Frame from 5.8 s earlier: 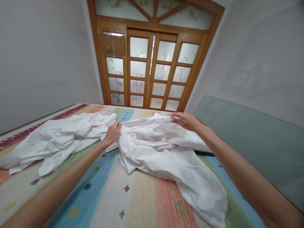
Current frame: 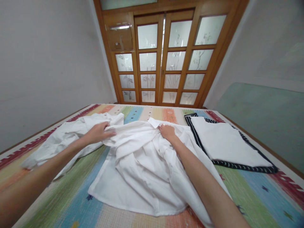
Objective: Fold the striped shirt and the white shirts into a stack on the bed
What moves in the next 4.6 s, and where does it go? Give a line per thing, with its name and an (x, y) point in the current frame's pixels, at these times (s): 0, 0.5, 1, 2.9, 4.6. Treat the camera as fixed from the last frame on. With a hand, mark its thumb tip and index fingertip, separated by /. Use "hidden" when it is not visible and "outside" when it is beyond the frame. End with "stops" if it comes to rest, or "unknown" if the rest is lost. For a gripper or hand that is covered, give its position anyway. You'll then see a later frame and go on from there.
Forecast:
white button-up shirt: (148, 163) (149, 165) (149, 166) (144, 157) (152, 152)
left hand: (116, 133)/(109, 132) (110, 144)/(110, 142) (107, 130)/(101, 132) (83, 108)/(78, 106) (167, 226)/(179, 179)
right hand: (159, 127)/(162, 129) (159, 126)/(162, 128) (161, 126)/(165, 129) (158, 123)/(160, 123) (171, 165)/(165, 148)

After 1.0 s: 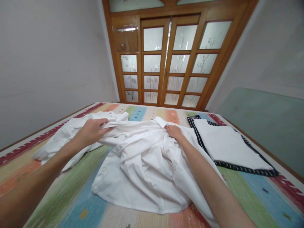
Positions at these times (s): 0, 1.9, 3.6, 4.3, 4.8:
white button-up shirt: (153, 163) (147, 155) (157, 150) (163, 153) (156, 156)
left hand: (116, 127)/(109, 128) (93, 105)/(87, 103) (173, 214)/(183, 174) (143, 184)/(152, 183) (95, 154)/(96, 153)
right hand: (165, 126)/(168, 129) (162, 123)/(163, 124) (175, 163)/(168, 147) (221, 180)/(214, 180) (264, 158)/(258, 156)

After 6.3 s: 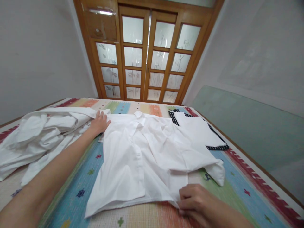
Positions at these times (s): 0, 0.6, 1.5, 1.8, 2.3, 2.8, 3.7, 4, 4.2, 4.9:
white button-up shirt: (145, 155) (144, 157) (142, 153) (141, 158) (143, 158) (144, 162) (144, 165) (142, 162) (142, 161) (144, 159)
left hand: (109, 121)/(106, 117) (153, 134)/(157, 127) (151, 112)/(154, 121) (157, 129)/(154, 130) (143, 117)/(143, 122) (142, 127)/(140, 129) (139, 132)/(134, 133) (138, 132)/(142, 125) (138, 132)/(143, 125) (147, 132)/(145, 126)
right hand: (183, 209)/(188, 220) (214, 162)/(221, 154) (158, 172)/(148, 172) (182, 172)/(170, 155) (215, 180)/(210, 181) (217, 211)/(206, 197) (209, 171)/(206, 174) (168, 138)/(169, 140) (163, 132)/(165, 135) (174, 122)/(173, 118)

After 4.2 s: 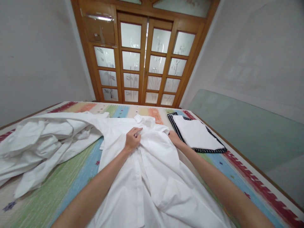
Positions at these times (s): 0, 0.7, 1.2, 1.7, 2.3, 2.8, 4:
left hand: (138, 136)/(143, 129) (148, 136)/(145, 129) (138, 131)/(138, 128) (133, 132)/(135, 127) (138, 133)/(140, 128) (139, 133)/(143, 130) (139, 123)/(140, 124)
right hand: (163, 135)/(165, 138) (174, 125)/(173, 122) (179, 116)/(179, 114) (175, 144)/(171, 138) (178, 114)/(176, 112) unknown

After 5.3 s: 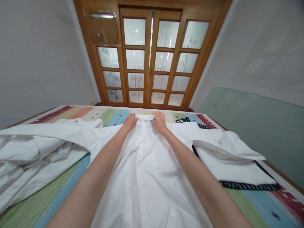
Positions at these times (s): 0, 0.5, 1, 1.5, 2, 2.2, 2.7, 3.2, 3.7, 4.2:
white button-up shirt: (145, 168) (140, 171) (139, 188) (141, 197) (139, 206) outside outside (131, 221) outside outside
left hand: (136, 119)/(136, 117) (138, 129)/(138, 129) (108, 196)/(117, 175) unknown
right hand: (153, 121)/(153, 121) (150, 125)/(152, 125) (184, 185)/(178, 177) outside outside outside outside unknown

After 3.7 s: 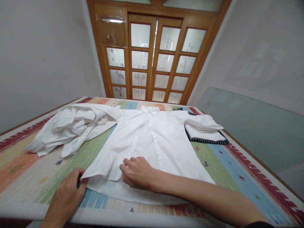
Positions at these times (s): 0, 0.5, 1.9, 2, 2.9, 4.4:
left hand: (86, 176)/(85, 176) (91, 174)/(90, 170) (92, 183)/(97, 174) (114, 175)/(115, 173) (151, 195)/(151, 193) (150, 122)/(148, 124)
right hand: (121, 178)/(125, 173) (115, 174)/(117, 174) (168, 193)/(168, 191) (169, 181)/(170, 186) (160, 197)/(162, 202) (147, 197)/(157, 197)

